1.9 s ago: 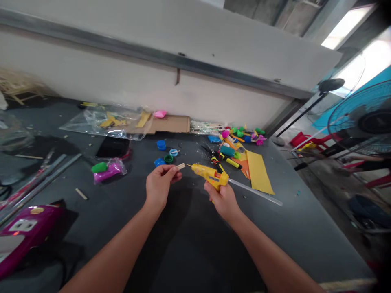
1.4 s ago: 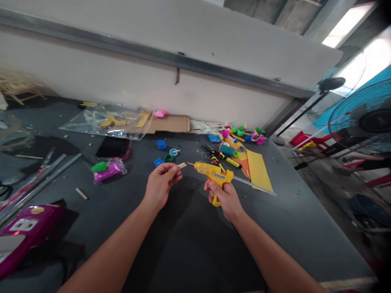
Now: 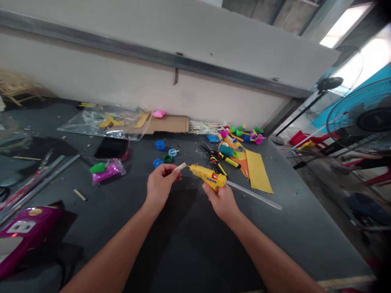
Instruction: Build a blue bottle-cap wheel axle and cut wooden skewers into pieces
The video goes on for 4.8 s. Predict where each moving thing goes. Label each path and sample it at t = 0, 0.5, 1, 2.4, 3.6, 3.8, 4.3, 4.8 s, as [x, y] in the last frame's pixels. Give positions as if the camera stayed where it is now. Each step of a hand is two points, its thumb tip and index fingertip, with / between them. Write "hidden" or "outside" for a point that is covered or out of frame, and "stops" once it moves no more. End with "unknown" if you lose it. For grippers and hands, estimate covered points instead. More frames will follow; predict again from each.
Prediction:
yellow hot glue gun: [210, 176] [209, 176] [209, 176] [211, 175] [213, 174] [217, 172] [285, 167] [276, 171]
short flat wooden stick: [181, 166] [181, 166] [181, 166] [182, 166] [180, 164] [180, 164] [174, 159] [172, 160]
left hand: [181, 169]/[177, 168] [180, 169]/[177, 168] [181, 169]/[177, 168] [181, 169]/[178, 168] [178, 168]/[176, 167] [176, 167]/[176, 166] [168, 165]/[171, 164] [167, 166]/[169, 165]
right hand: [204, 184]/[203, 187] [204, 185]/[203, 188] [204, 185]/[202, 187] [205, 184]/[202, 181] [207, 181]/[205, 185] [217, 179]/[209, 178] [285, 169]/[281, 167] unknown

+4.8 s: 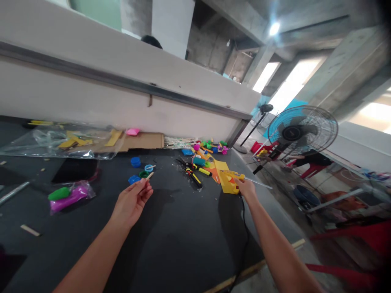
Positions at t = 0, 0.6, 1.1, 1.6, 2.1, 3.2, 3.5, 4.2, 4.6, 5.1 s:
short flat wooden stick: [150, 176] [158, 182] [159, 181] [160, 182] [160, 182] [159, 184] [158, 183] [157, 185] [157, 181] [158, 182]
left hand: [144, 181]/[147, 180] [156, 184]/[155, 183] [156, 183]/[155, 182] [156, 186]/[156, 184] [155, 185]/[155, 183] [155, 182]/[153, 185] [154, 181]/[153, 184] [158, 183]/[156, 189] [154, 180]/[153, 185] [155, 180]/[153, 182]

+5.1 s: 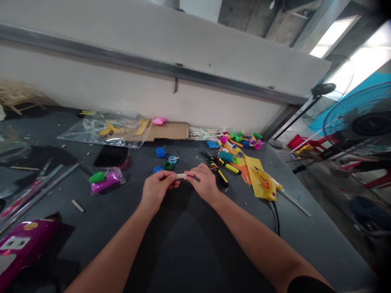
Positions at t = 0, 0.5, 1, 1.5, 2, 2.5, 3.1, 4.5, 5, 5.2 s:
short flat wooden stick: [181, 176] [181, 175] [182, 174] [181, 173] [181, 173] [181, 176] [188, 166] [193, 165] [197, 156] [189, 155]
blue bottle-cap wheel: [158, 169] [158, 169] [158, 169] [158, 169] [158, 169] [158, 169] [158, 169] [184, 172] [189, 180] [175, 168]
left hand: [178, 174]/[176, 175] [177, 174]/[176, 174] [175, 177]/[179, 173] [176, 175]/[179, 172] [176, 172]/[177, 178] [177, 175]/[176, 182] [165, 173]/[155, 159] [182, 177]/[185, 168] [187, 185]/[193, 175] [178, 173]/[177, 164]
right hand: [185, 177]/[184, 176] [185, 176]/[184, 175] [186, 175]/[185, 173] [186, 175]/[185, 173] [185, 176]/[185, 167] [185, 177]/[183, 175] [192, 170]/[192, 169] [196, 167]/[197, 162] [201, 157]/[201, 153] [193, 156]/[193, 155]

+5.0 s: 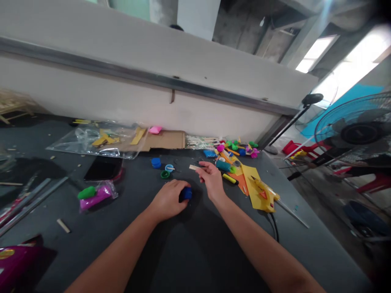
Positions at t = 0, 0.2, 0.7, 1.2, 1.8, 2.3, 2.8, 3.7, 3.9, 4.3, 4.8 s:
yellow hot glue gun: [265, 192] [265, 192] [265, 192] [265, 192] [267, 193] [279, 183] [224, 182] [213, 191] stops
short flat wooden stick: [194, 168] [186, 167] [186, 174] [188, 183] stops
blue bottle-cap wheel: [186, 194] [172, 182] [165, 177] [176, 188] [186, 191] [186, 190] [185, 191] stops
left hand: [184, 198]/[190, 188] [175, 185]/[174, 176] [170, 179]/[167, 173] [178, 192]/[178, 182] [187, 196]/[188, 185] [186, 195]/[188, 184] [185, 196]/[186, 185] [184, 197]/[186, 189] stops
right hand: [198, 169]/[198, 164] [190, 168]/[190, 166] [191, 174]/[190, 173] [192, 182]/[189, 176] [266, 197]/[273, 203] [271, 199]/[270, 195] [222, 193]/[215, 190] [209, 196]/[209, 211] [208, 197]/[210, 211] stops

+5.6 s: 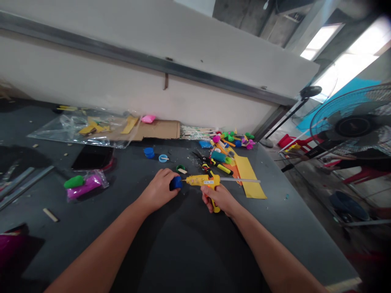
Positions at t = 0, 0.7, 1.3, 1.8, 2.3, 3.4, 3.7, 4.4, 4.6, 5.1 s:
yellow hot glue gun: [206, 181] [206, 181] [206, 180] [206, 181] [206, 182] [273, 168] [271, 187] [258, 185] stops
blue bottle-cap wheel: [177, 182] [177, 183] [177, 182] [177, 182] [176, 182] [175, 181] [177, 181] [166, 177] stops
left hand: [178, 187]/[180, 180] [178, 187]/[180, 179] [178, 187]/[180, 179] [178, 187]/[180, 179] [179, 187]/[181, 179] [178, 186]/[179, 175] [179, 185]/[178, 176] [167, 183]/[169, 173] [167, 183]/[171, 173] [169, 181]/[172, 172]
right hand: [201, 187]/[206, 202] [201, 188]/[206, 203] [201, 186]/[206, 202] [201, 188]/[206, 204] [202, 188]/[207, 203] [277, 171]/[263, 169] [269, 187]/[266, 187] [195, 172]/[198, 168] [177, 171]/[182, 170] [181, 171]/[183, 170]

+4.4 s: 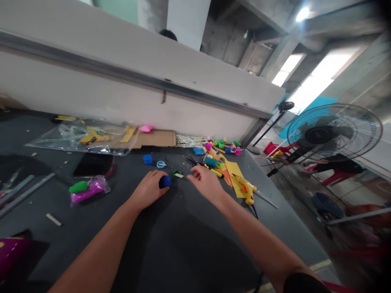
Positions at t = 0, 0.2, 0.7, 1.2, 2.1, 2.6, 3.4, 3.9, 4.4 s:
right hand: [192, 175]/[194, 172] [175, 176]/[179, 175] [179, 175]/[181, 174] [177, 177]/[179, 176] stops

